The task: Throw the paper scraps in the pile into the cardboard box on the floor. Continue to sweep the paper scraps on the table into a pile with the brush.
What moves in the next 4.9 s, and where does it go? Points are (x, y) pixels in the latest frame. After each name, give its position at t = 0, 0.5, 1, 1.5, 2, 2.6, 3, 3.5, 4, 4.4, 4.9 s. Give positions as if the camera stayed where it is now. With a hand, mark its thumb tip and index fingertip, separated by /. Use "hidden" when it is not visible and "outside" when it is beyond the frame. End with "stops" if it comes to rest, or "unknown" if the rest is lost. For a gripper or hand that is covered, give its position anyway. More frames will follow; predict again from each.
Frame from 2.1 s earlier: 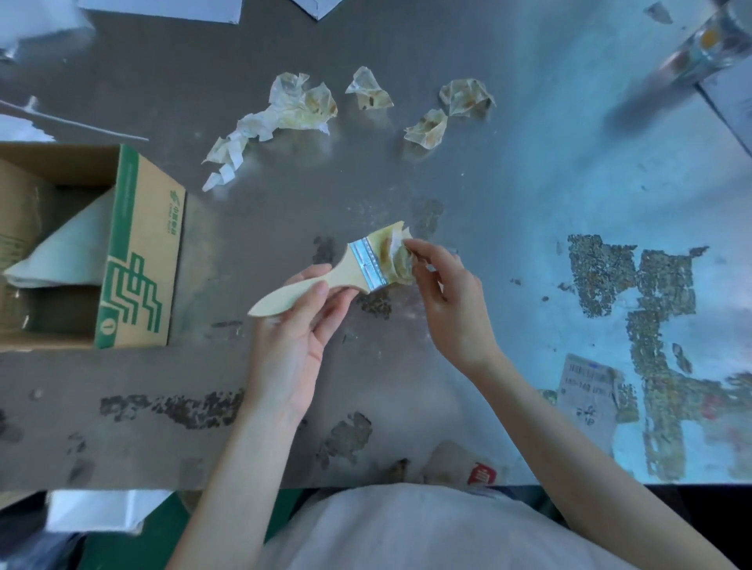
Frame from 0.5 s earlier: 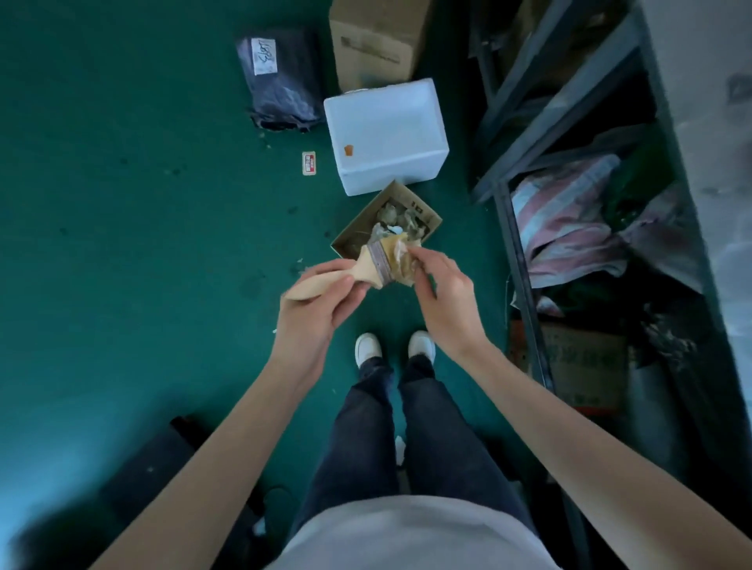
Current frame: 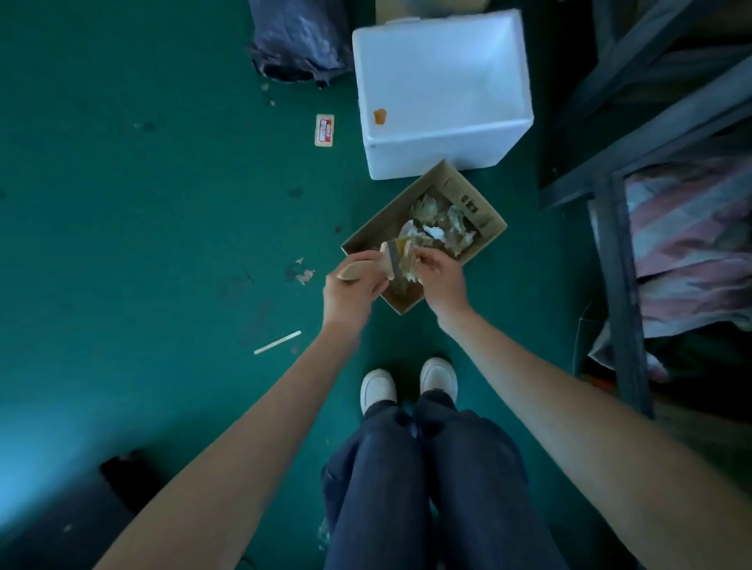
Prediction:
wooden-handled paint brush: (378, 263) (376, 258) (365, 273) hidden hidden hidden hidden hidden hidden hidden hidden
crumpled wad of paper scraps: (409, 259) (416, 244) (416, 244) (416, 244) hidden hidden hidden hidden hidden hidden hidden
left hand: (378, 274)/(384, 262) (371, 279)/(379, 267) (356, 299)/(366, 283) unknown
right hand: (412, 262)/(406, 256) (426, 273)/(424, 264) (494, 290)/(484, 281) unknown

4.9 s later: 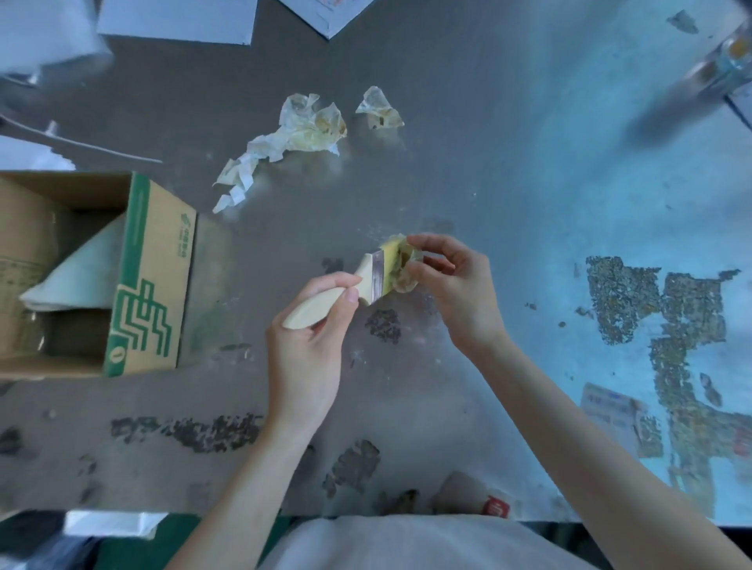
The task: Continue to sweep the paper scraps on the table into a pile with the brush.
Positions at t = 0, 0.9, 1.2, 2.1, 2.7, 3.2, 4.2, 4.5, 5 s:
wooden-handled paint brush: (361, 280) (332, 250) (320, 115) (326, 72) (348, 100) (251, 94) (270, 108) (273, 121) (283, 317)
crumpled brownish paper scrap: (404, 261) (398, 230) (387, 126) (398, 115) (400, 120) (313, 106) (336, 133) (352, 137) (376, 299)
large crumpled yellowish paper scrap: (311, 125) (311, 125) (311, 125) (311, 125) (311, 125) (311, 125) (321, 122) (336, 126) (356, 295)
left hand: (354, 290)/(364, 286) (322, 257)/(330, 254) (309, 125)/(314, 114) (317, 72)/(327, 71) (337, 101)/(343, 94) (240, 101)/(245, 90) (259, 106)/(267, 101) (259, 122)/(261, 114) (264, 333)/(267, 324)
right hand: (412, 268)/(407, 244) (404, 237)/(396, 212) (395, 125)/(384, 99) (402, 115)/(403, 89) (406, 126)/(402, 106) (326, 109)/(313, 90) (345, 127)/(335, 121) (353, 135)/(347, 128) (370, 300)/(364, 291)

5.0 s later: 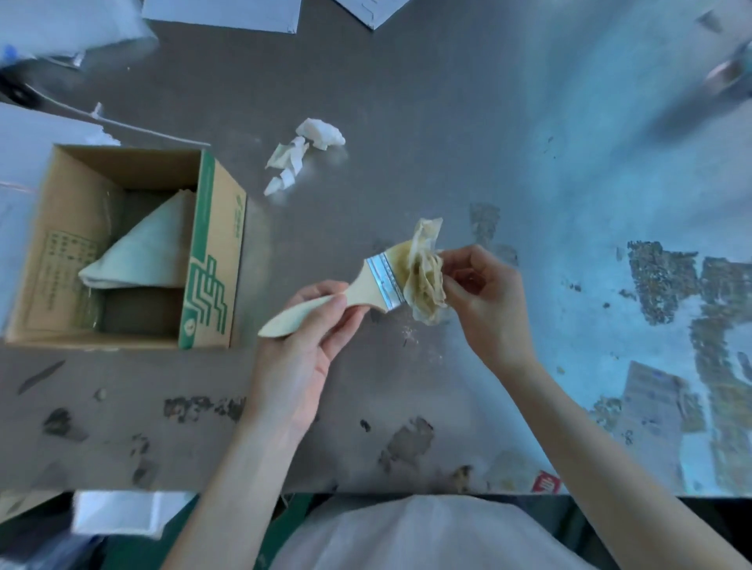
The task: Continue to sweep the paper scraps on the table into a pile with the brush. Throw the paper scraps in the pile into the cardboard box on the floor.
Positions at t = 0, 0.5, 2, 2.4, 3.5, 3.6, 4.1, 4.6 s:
wooden-handled paint brush: (358, 289) (344, 496) outside (225, 538) outside outside outside (192, 491)
crumpled brownish paper scrap: (431, 279) (406, 441) outside (236, 513) hidden hidden hidden hidden
large crumpled yellowish paper scrap: (423, 270) (395, 554) outside (208, 547) hidden hidden hidden hidden
left hand: (341, 304)/(343, 295) (332, 523)/(331, 513) outside (229, 539)/(225, 537) outside outside outside (171, 515)/(184, 493)
right hand: (432, 277)/(431, 266) (411, 419)/(397, 415) (204, 554)/(199, 556) (238, 500)/(235, 503) outside outside outside (326, 399)/(312, 404)

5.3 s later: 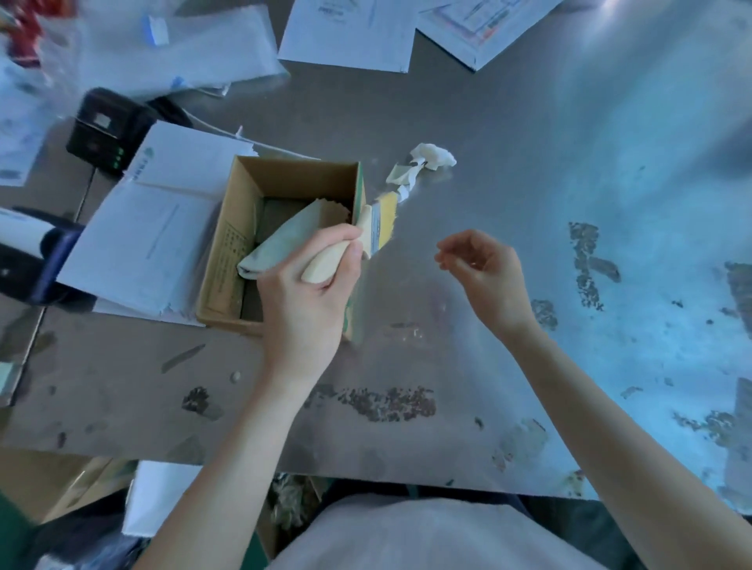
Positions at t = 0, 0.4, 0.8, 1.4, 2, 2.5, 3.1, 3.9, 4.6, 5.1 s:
wooden-handled paint brush: (362, 233) (387, 174) (393, 166) (414, 165) (425, 225) (393, 400) outside outside outside outside
twisted white paper strip: (417, 167) (417, 167) (414, 169) (415, 163) (429, 205) (421, 333) (359, 475) outside (263, 510) (263, 510)
left hand: (350, 244)/(356, 238) (381, 174)/(385, 175) (397, 159)/(402, 165) (404, 164)/(415, 160) (411, 227)/(421, 215) (371, 414)/(377, 397) outside outside outside outside
right hand: (445, 261)/(440, 252) (461, 194)/(446, 190) (452, 157)/(440, 132) (438, 172)/(426, 162) (458, 226)/(450, 212) (447, 368)/(441, 352) (393, 515)/(376, 512) outside (281, 531)/(271, 528) outside

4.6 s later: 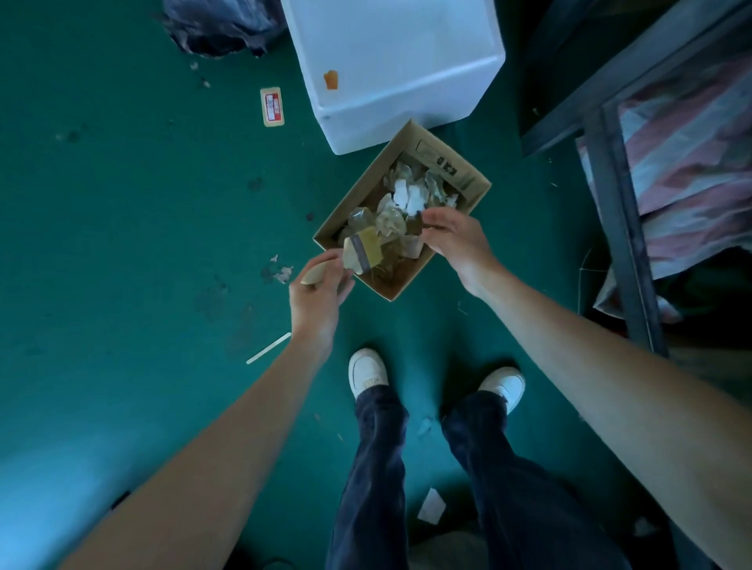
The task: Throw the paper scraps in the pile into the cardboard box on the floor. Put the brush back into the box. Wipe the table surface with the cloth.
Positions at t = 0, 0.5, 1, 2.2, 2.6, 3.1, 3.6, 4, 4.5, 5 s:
left hand: (337, 266)/(345, 260) (316, 268)/(335, 254) unknown
right hand: (426, 239)/(420, 218) (483, 242)/(477, 222) unknown

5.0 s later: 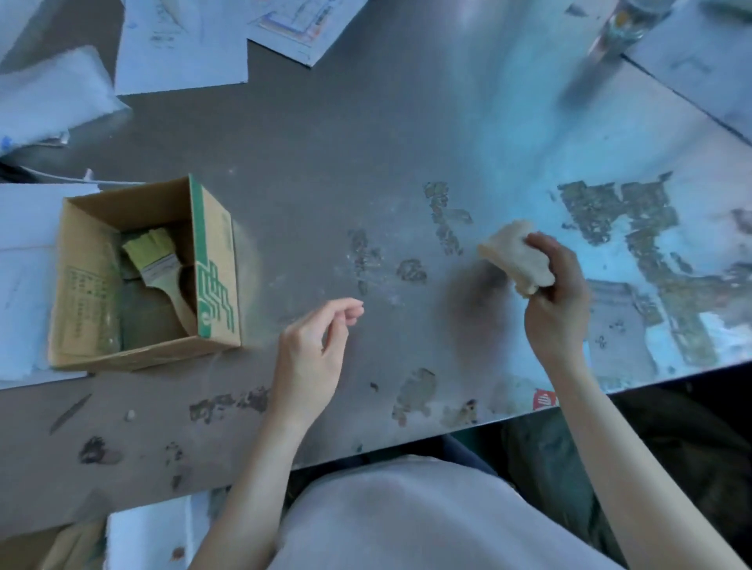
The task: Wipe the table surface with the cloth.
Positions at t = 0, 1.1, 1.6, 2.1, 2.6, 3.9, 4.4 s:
cream cloth with zigzag edge: (517, 255) (356, 207) (361, 230) (509, 194) (386, 244) (364, 256) (482, 279)
left hand: (333, 314)/(355, 305) (314, 314)/(333, 299) (299, 310)/(320, 296) (328, 316)/(346, 305) (290, 325)/(313, 317) (274, 355)/(297, 348) (301, 351)/(318, 339)
right hand: (538, 290)/(528, 240) (385, 217)/(366, 215) (392, 227)/(370, 222) (532, 225)/(516, 208) (383, 274)/(362, 248) (363, 295)/(342, 247) (481, 323)/(470, 268)

